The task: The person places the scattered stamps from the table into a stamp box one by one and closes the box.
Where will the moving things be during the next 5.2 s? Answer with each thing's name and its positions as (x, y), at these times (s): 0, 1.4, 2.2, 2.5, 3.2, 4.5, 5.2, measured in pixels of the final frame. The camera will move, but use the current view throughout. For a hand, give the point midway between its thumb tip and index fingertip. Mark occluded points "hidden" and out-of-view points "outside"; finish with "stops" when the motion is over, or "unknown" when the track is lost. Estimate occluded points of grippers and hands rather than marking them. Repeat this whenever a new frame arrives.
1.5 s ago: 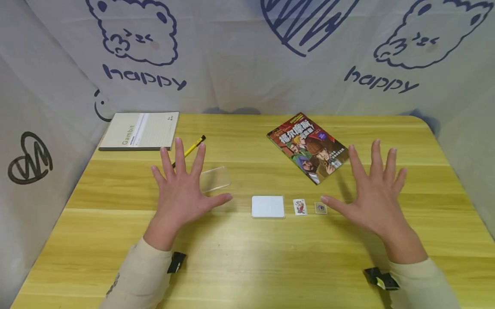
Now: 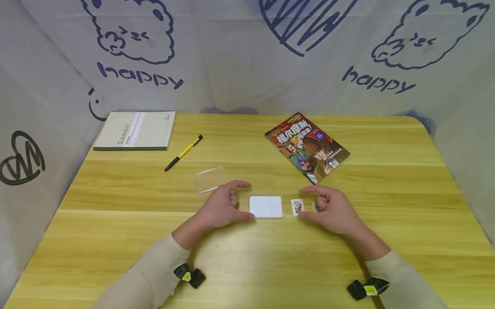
white stamp with red picture: (298, 206) (298, 206) (293, 205) (283, 203) (263, 205) stops
right hand: (295, 202) (294, 206) (290, 203) (280, 202) (261, 203) (258, 204) (277, 203)

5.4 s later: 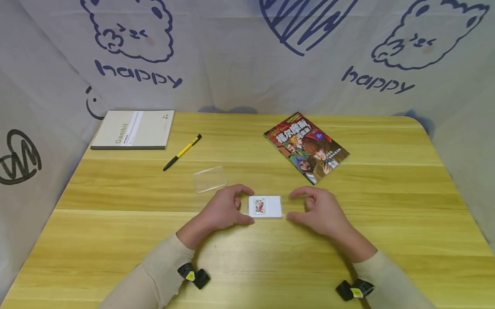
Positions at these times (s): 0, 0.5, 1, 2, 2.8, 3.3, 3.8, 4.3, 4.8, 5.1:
small beige stamp with blue emblem: (318, 208) (318, 208) (318, 208) (316, 209) (314, 208) (314, 209) (314, 210) (313, 211) (307, 211) (295, 207)
right hand: (285, 203) (302, 205) (310, 206) (311, 206) (308, 204) (309, 206) (310, 205) (310, 208) (304, 208) (293, 206)

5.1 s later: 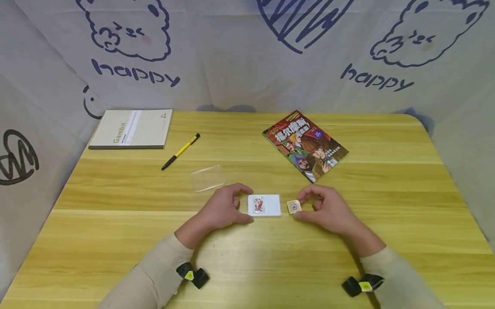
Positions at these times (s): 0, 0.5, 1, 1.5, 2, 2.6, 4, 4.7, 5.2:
small beige stamp with blue emblem: (294, 206) (281, 205) (276, 204) stops
left hand: (251, 204) (251, 204) (252, 204) (252, 204) (252, 204) (252, 204) (204, 180) stops
right hand: (292, 205) (279, 204) (274, 203) stops

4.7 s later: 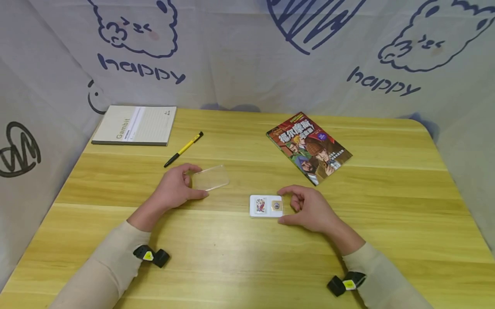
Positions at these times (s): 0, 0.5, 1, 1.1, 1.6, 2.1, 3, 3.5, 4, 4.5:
clear plastic box lid: (211, 178) (212, 179) (210, 178) (210, 178) (215, 178) (223, 178) (230, 182) (228, 185) (225, 188) (221, 187)
left hand: (206, 181) (206, 180) (205, 176) (204, 176) (209, 179) (216, 180) (222, 181) (222, 182) (223, 183) (217, 185)

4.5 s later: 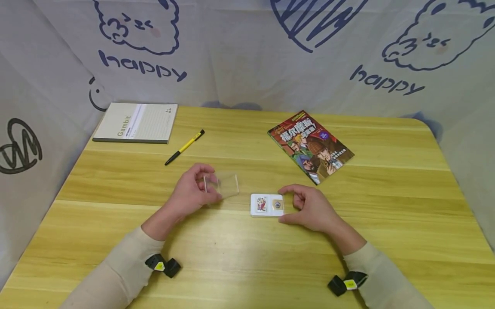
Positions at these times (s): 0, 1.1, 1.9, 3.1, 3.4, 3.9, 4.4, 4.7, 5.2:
clear plastic box lid: (222, 185) (220, 196) (222, 186) (256, 194) (261, 197) (267, 200) stops
left hand: (218, 183) (210, 180) (220, 186) (248, 195) (254, 197) (260, 200) stops

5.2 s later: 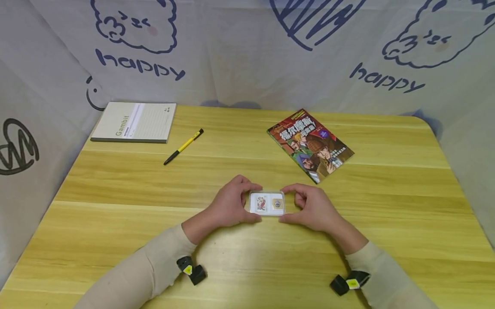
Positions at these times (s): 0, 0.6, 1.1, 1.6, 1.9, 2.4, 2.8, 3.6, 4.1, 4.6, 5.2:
left hand: (259, 202) (258, 202) (259, 202) (258, 201) (257, 201) (258, 201) (258, 201) (252, 196) (253, 195) (251, 194) (250, 200)

